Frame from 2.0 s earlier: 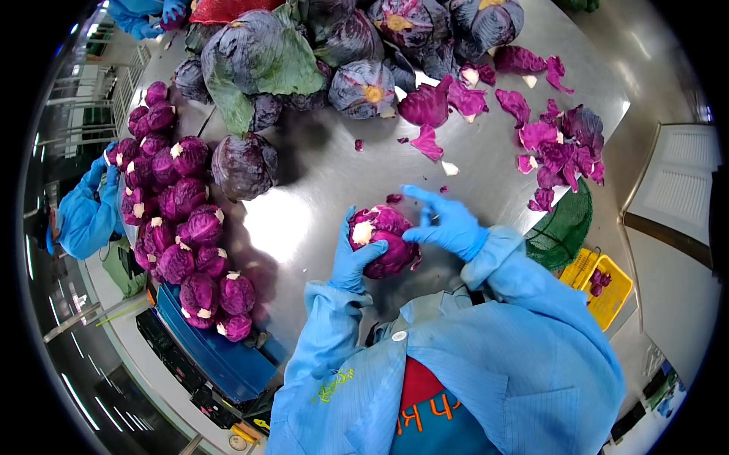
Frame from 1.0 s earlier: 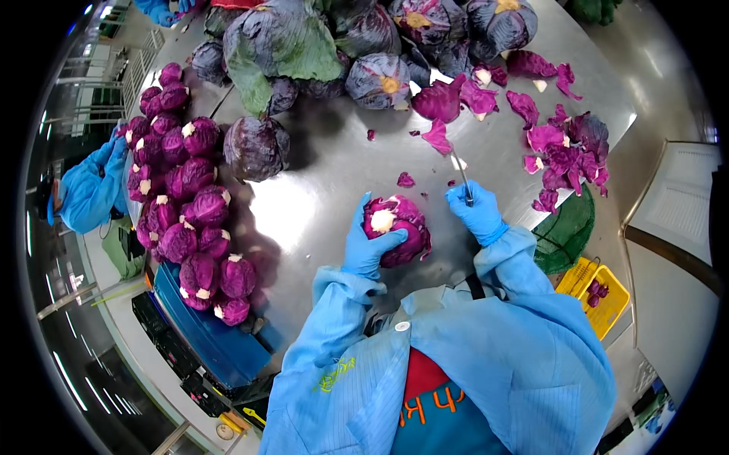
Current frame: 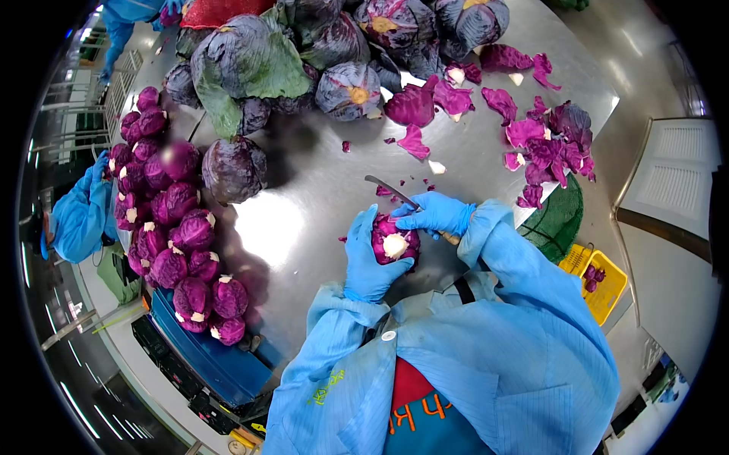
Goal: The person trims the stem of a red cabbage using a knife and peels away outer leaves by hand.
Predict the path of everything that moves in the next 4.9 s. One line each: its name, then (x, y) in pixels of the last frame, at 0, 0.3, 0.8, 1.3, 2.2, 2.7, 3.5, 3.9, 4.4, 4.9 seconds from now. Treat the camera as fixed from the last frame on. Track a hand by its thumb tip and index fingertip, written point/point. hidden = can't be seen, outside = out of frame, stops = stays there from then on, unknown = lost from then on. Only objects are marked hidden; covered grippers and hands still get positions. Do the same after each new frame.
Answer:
trimmed red cabbage head: (393, 242) (389, 245) (380, 255) (383, 252) (381, 249) (383, 246) (386, 242) (388, 243) (385, 241) (379, 241)
curved knife: (402, 198) (408, 219) (437, 201) (396, 240) (406, 238) (416, 238) (417, 214) (419, 239) (440, 254) (388, 202)
left hand: (408, 263)/(374, 211) (403, 272)/(372, 216) (397, 284)/(349, 231) (401, 279)/(365, 224) (400, 270)/(356, 219) (402, 269)/(360, 217) (408, 265)/(361, 216) (410, 265)/(365, 218) (403, 259)/(356, 213) (392, 255)/(354, 210)
right hand: (395, 225)/(396, 219) (395, 228)/(396, 220) (426, 224)/(422, 201) (408, 261)/(404, 238) (404, 253)/(396, 227) (404, 252)/(406, 234) (405, 248)/(413, 232) (406, 255)/(411, 233) (417, 258)/(425, 262) (390, 241)/(387, 220)

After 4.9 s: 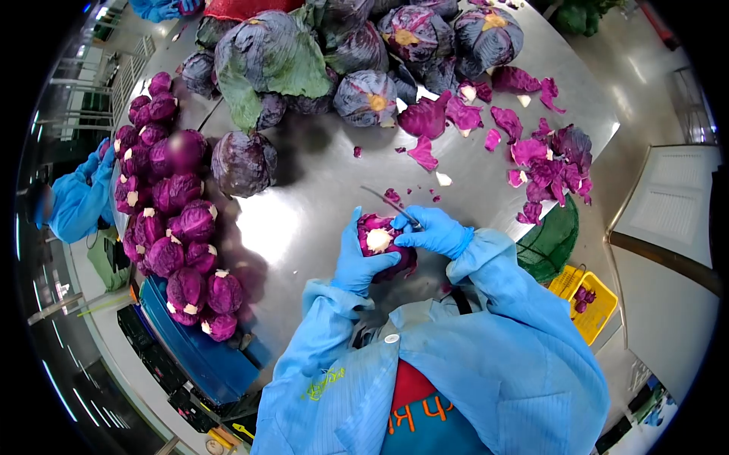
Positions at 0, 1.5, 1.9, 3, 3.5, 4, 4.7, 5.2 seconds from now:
trimmed red cabbage head: (385, 245) (378, 240) (377, 239) (368, 235) (373, 247) (371, 246) (381, 244) (381, 245)
curved knife: (396, 207) (419, 209) (399, 194) (394, 227) (404, 222) (429, 249) (412, 231) (439, 217)
left hand: (397, 259)/(361, 213) (386, 246)/(358, 209) (382, 247)/(357, 208) (365, 227)/(353, 207) (380, 246)/(348, 223) (378, 236)/(349, 219) (394, 240)/(349, 219) (375, 241)/(357, 218)
right hand: (397, 245)/(394, 224) (398, 246)/(410, 225) (389, 238)/(398, 220) (399, 235)/(394, 220) (387, 256)/(401, 222) (418, 252)/(427, 247) (403, 256)/(411, 258) (443, 245)/(441, 240)

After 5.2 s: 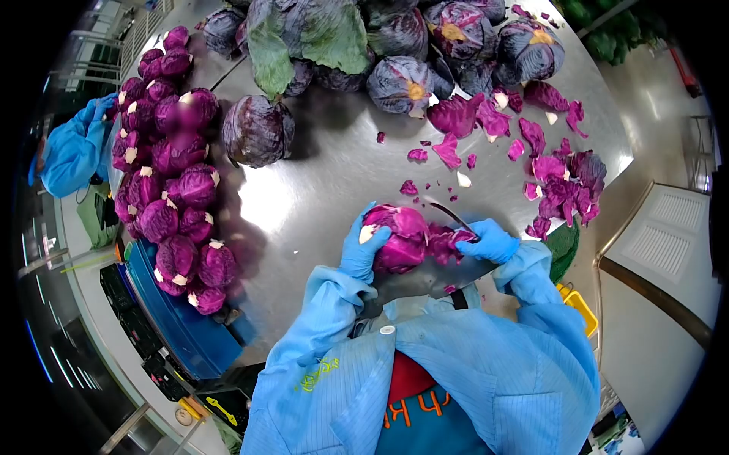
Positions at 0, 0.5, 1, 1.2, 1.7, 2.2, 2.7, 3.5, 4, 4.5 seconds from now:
trimmed red cabbage head: (395, 238) (407, 236) (412, 256) (418, 254) (424, 255) (393, 254) (391, 254) (393, 254) (394, 263) (399, 268)
curved knife: (456, 217) (441, 222) (504, 175) (443, 220) (446, 237) (431, 218) (405, 207) (425, 231) (460, 242) hidden
crumpled purple cabbage leaf: (445, 242) (477, 151) stops
left hand: (391, 233)/(373, 206) (416, 229)/(383, 204) (417, 279)/(393, 225) (428, 282)/(401, 226) (429, 285)/(415, 226) (390, 278)/(360, 231) (371, 270)/(363, 230) (388, 253)/(383, 243) (372, 294)/(393, 242) (381, 294)/(389, 241)
right hand: (457, 246)/(453, 241) (421, 243)/(426, 208) (488, 197)/(500, 179) (430, 257)/(441, 225) (452, 254)/(453, 245) (413, 245)/(422, 199) (398, 252)/(398, 213) (414, 238)/(415, 229) (437, 275)/(443, 225) (476, 230)/(473, 210)

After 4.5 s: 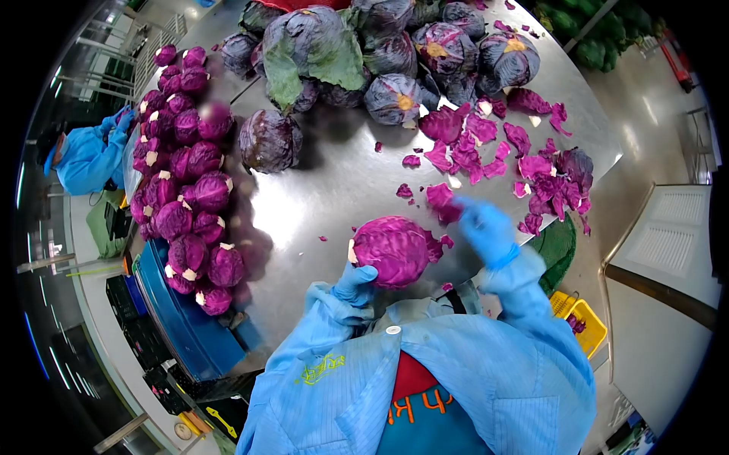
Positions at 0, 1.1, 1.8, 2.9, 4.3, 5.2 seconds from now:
trimmed red cabbage head: (392, 251) (399, 256) (403, 237) (419, 232) (420, 227) (413, 229)
curved knife: hidden (453, 183) (424, 235) hidden (414, 214) (419, 204)
left hand: (375, 271)/(384, 231) (387, 275)/(392, 224) (417, 260)/(374, 212) (434, 253)/(393, 203) (434, 241)/(398, 204) (440, 252)/(397, 200)
right hand: (463, 218)/(458, 199) (442, 195)/(438, 211) (436, 254)/(442, 252) (451, 188)/(449, 213) (428, 224)/(446, 237) (426, 226)/(428, 206)

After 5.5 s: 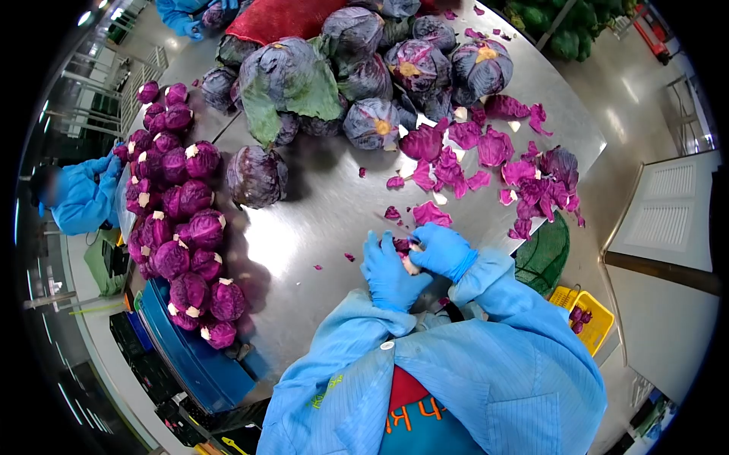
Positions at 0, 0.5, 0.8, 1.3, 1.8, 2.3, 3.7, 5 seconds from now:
trimmed red cabbage head: (402, 257) (394, 272) (403, 267) (393, 262) stops
curved knife: (406, 230) (501, 204) (469, 228) (398, 277) (461, 257) (422, 262) (413, 252) (414, 260)
left hand: (424, 270)/(386, 230) (414, 284)/(366, 247) (417, 289)/(373, 234) (415, 279)/(373, 235) (412, 276)/(368, 229) (412, 276)/(371, 230) (411, 278)/(375, 228) (407, 269)/(371, 223)
right hand: (410, 252)/(414, 242) (492, 212)/(500, 200) (438, 264)/(430, 249) (410, 274)/(396, 261) (442, 255)/(447, 243) (427, 264)/(422, 247) (407, 263)/(404, 254) (420, 266)/(412, 249)

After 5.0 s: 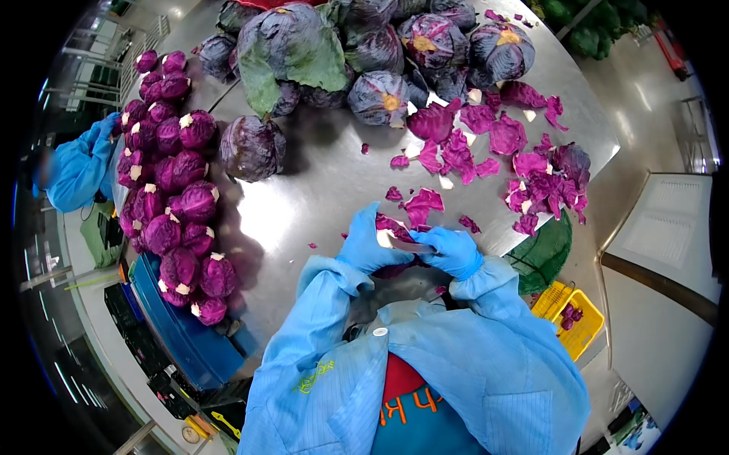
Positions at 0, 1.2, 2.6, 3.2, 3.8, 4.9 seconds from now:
trimmed red cabbage head: (390, 245) (399, 253) (369, 258) (363, 256) (357, 257) (360, 265)
curved knife: (415, 247) (411, 240) (396, 252) (401, 260) (405, 234) (393, 242)
left hand: (406, 256)/(372, 203) (413, 270)/(388, 225) (377, 271)/(355, 226) (371, 263)/(334, 228) (364, 261)/(332, 230) (374, 289)/(345, 238)
right hand: (420, 253)/(413, 236) (404, 250)/(401, 233) (401, 265)/(401, 256) (392, 273)/(396, 246) (392, 246)/(406, 222) (382, 252)/(386, 254)

